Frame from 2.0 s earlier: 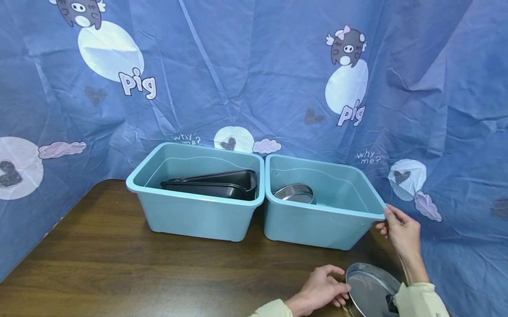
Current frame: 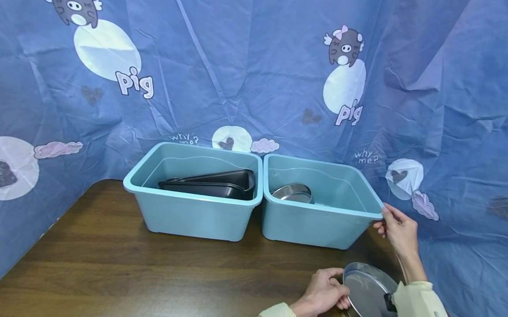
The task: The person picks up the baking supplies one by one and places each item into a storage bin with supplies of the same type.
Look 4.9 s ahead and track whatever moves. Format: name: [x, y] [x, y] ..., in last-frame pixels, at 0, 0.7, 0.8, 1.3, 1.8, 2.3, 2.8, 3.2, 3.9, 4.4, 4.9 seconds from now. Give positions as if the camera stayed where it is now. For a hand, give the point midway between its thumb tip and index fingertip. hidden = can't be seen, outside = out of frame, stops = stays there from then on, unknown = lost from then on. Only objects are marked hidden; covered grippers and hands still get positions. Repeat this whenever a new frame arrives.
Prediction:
round metal flour sieve: [374, 294] [372, 290] [371, 289] [370, 288] [368, 286] [363, 285] [359, 285] [357, 283] [348, 281] stops
left hand: [341, 275] [339, 272] [338, 271] [337, 270] [335, 268] [330, 266] [326, 264] [324, 262] [315, 259] [312, 256] [312, 255]

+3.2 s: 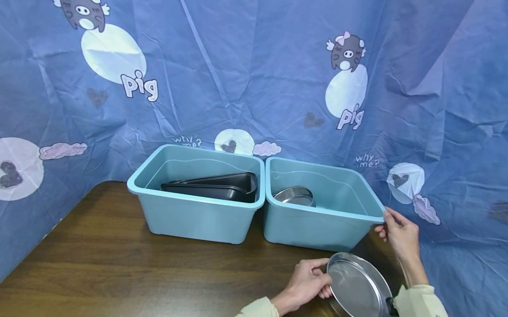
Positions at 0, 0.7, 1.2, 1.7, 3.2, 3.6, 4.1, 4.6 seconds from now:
round metal flour sieve: [359, 286] [350, 284] [348, 282] [348, 280] [346, 278] [348, 274] [353, 269] [353, 264]
left hand: [326, 265] [317, 262] [314, 259] [314, 258] [310, 254] [311, 249] [315, 245] [315, 240]

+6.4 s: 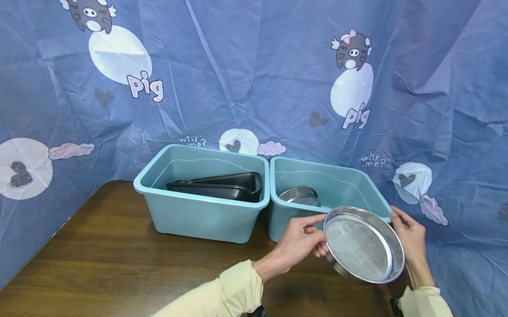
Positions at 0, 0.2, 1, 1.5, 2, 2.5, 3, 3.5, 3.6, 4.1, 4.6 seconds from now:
round metal flour sieve: [364, 245] [364, 241] [360, 226] [355, 216] [350, 209] [340, 201] [334, 193] [332, 189] [331, 189] [327, 182] [326, 179]
left hand: [323, 222] [323, 219] [321, 209] [317, 201] [312, 195] [305, 189] [300, 184] [297, 182] [296, 181] [293, 177] [292, 173]

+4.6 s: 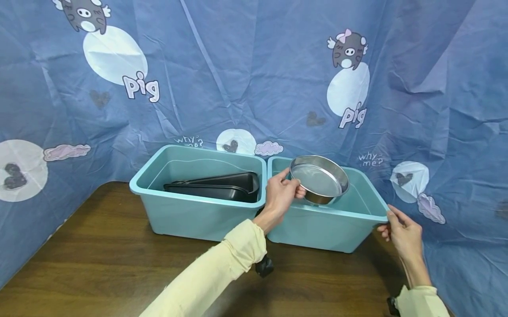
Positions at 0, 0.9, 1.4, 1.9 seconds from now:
round metal flour sieve: [319, 179] [320, 180] [309, 196] [309, 196]

